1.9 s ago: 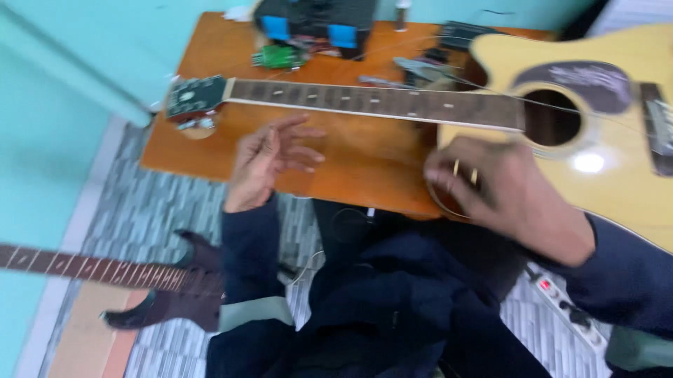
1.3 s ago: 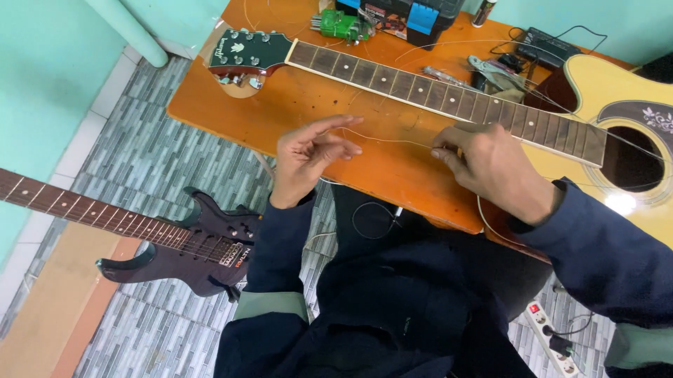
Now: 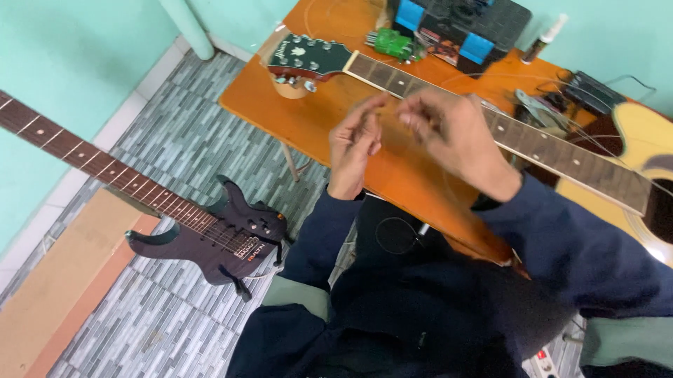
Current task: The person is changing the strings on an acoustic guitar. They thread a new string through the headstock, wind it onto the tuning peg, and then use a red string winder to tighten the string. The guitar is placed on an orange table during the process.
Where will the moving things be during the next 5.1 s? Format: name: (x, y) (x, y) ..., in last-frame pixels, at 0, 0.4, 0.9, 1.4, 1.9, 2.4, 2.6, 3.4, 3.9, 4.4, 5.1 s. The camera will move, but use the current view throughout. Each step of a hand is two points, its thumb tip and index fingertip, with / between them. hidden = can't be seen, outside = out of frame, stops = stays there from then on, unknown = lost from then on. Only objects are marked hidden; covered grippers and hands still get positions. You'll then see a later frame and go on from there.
thin metal guitar string: (400, 113) (344, 66) (328, 65) (329, 67) (329, 70) (327, 68) (327, 69) (327, 68) (325, 67) (324, 64) (396, 141)
left hand: (373, 116)/(383, 102) (301, 76)/(299, 59) (303, 79)/(302, 66) (306, 80)/(302, 66) (306, 80)/(302, 66) (306, 80)/(301, 65) (307, 80)/(301, 65) (307, 80)/(301, 65) (303, 79)/(299, 65) (309, 59)/(307, 59) (290, 57)/(289, 57)
right hand: (403, 122)/(403, 121) (343, 57)/(347, 59) (329, 55)/(331, 60) (328, 57)/(332, 62) (327, 64)/(332, 69) (326, 60)/(329, 65) (330, 63)/(333, 72) (327, 60)/(324, 62) (324, 60)/(323, 65) (325, 65)/(328, 61) outside

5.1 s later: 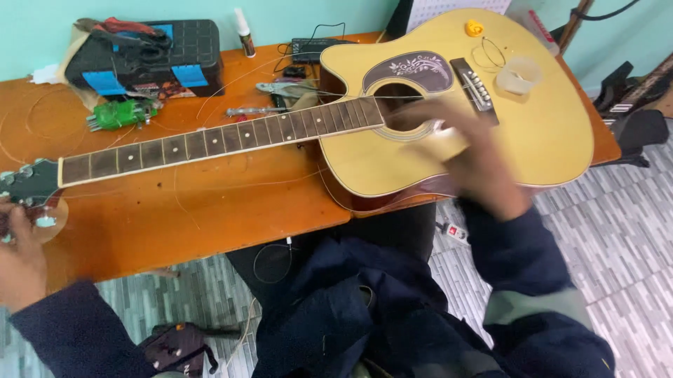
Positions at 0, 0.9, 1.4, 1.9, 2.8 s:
thin metal guitar string: (216, 185) (240, 184) (253, 202) (273, 165) (68, 189)
left hand: (19, 206)/(23, 205) (33, 209)/(28, 208) (31, 210)/(30, 212) (23, 235)/(23, 235) (24, 228)/(29, 226)
right hand: (412, 150)/(406, 121) (497, 99)/(493, 100) (475, 86)/(468, 93) (442, 119)/(426, 98) (90, 194)/(66, 184)

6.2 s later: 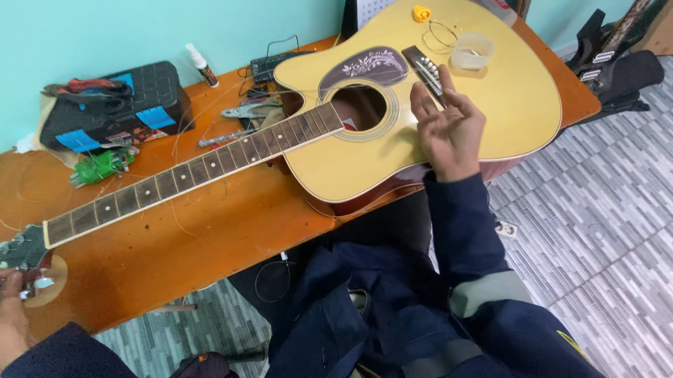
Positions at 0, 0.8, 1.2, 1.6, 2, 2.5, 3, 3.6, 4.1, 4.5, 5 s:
thin metal guitar string: (237, 168) (229, 158) (230, 159) (233, 151) (236, 151) (235, 150) (230, 156) (165, 186) (36, 242) (104, 210) (156, 187)
left hand: (15, 270)/(14, 271) (11, 274)/(6, 272) (11, 275)/(5, 274) (12, 275)/(7, 275) (9, 272)/(5, 270) (8, 270)/(4, 268) (16, 268)/(5, 271) (28, 250)/(27, 253) outside outside outside/(1, 280)
right hand: (441, 97)/(438, 70) (382, 114)/(388, 89) (403, 104)/(407, 101) (433, 78)/(420, 60) (425, 81)/(429, 67) (420, 85)/(428, 65) (418, 94)/(402, 82) (117, 247)/(108, 245) (24, 245)/(26, 244) (6, 205)/(3, 203) (168, 143)/(167, 144)

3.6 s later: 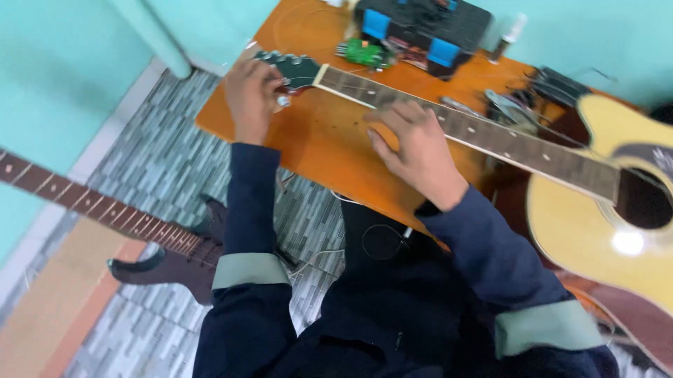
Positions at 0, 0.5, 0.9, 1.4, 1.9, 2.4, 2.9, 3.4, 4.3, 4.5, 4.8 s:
thin metal guitar string: (405, 105) (284, 78) (345, 90) (396, 101) (386, 99) (410, 105) (394, 101) (412, 107) (417, 107) (424, 107) (423, 106)
red string winder: hidden hidden hidden hidden hidden (427, 37) (392, 27) (263, 147) (262, 135) (260, 126) (261, 125)
left hand: (277, 80)/(277, 82) (249, 78)/(256, 75) (241, 90)/(255, 85) (244, 91)/(257, 88) (248, 93)/(259, 89) (247, 92)/(259, 87) (250, 87)/(241, 65) (271, 150)/(265, 135) (269, 136)/(260, 123) (269, 133)/(255, 119) (272, 133)/(253, 118)
right hand: (371, 129)/(366, 123) (281, 74)/(284, 75) (309, 38)/(307, 35) (423, 72)/(418, 71) (408, 77)/(391, 80) (452, 7)/(431, 4) outside (277, 98)/(268, 79) (267, 84)/(262, 88) (273, 89)/(260, 90) (273, 96)/(259, 90)

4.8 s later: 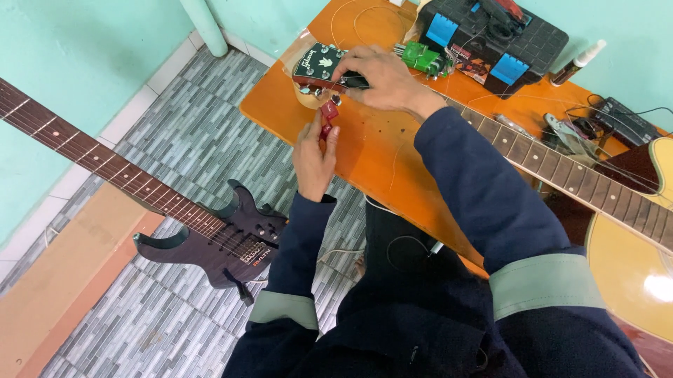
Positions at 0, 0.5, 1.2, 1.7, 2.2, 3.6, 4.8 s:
thin metal guitar string: (498, 139) (496, 139) (498, 135) (495, 144) (489, 149) (490, 150) (506, 156)
red string winder: (327, 118) (328, 113) (350, 136) (310, 130) (336, 125) (316, 134) (327, 116)
left hand: (336, 128)/(321, 108) (332, 130)/(318, 108) (349, 137)/(344, 123) (304, 123)/(310, 102) (323, 126)/(319, 109) (325, 136)/(318, 126) (320, 112)/(319, 102)
right hand: (348, 92)/(336, 82) (347, 91)/(336, 80) (368, 86)/(340, 73) (366, 98)/(334, 85) (362, 103)/(331, 92) (361, 107)/(333, 95) (361, 109)/(352, 82)

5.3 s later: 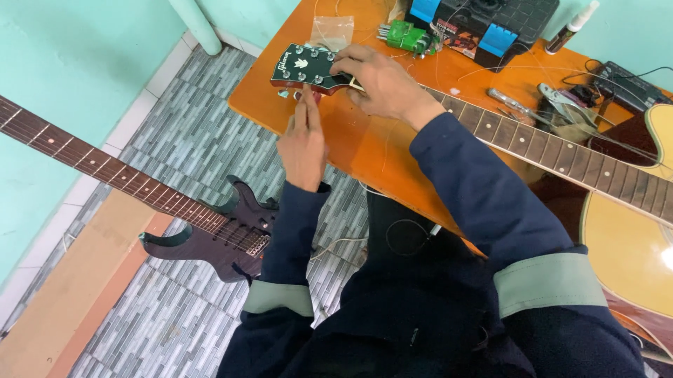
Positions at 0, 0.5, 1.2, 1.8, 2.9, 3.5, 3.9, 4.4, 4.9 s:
thin metal guitar string: (492, 131) (494, 133) (493, 135) (497, 134) (503, 135) stops
left hand: (302, 121)/(305, 88) (327, 120)/(308, 114) (303, 112)/(298, 123) (325, 122)/(320, 129) (331, 116)/(327, 122) (317, 105)/(322, 104) (298, 109)/(298, 128) (326, 120)/(323, 131) (297, 106)/(300, 123)
right hand: (352, 91)/(334, 73) (352, 91)/(335, 73) (357, 93)/(337, 72) (367, 101)/(360, 69) (372, 85)/(358, 80) (385, 106)/(362, 84) stops

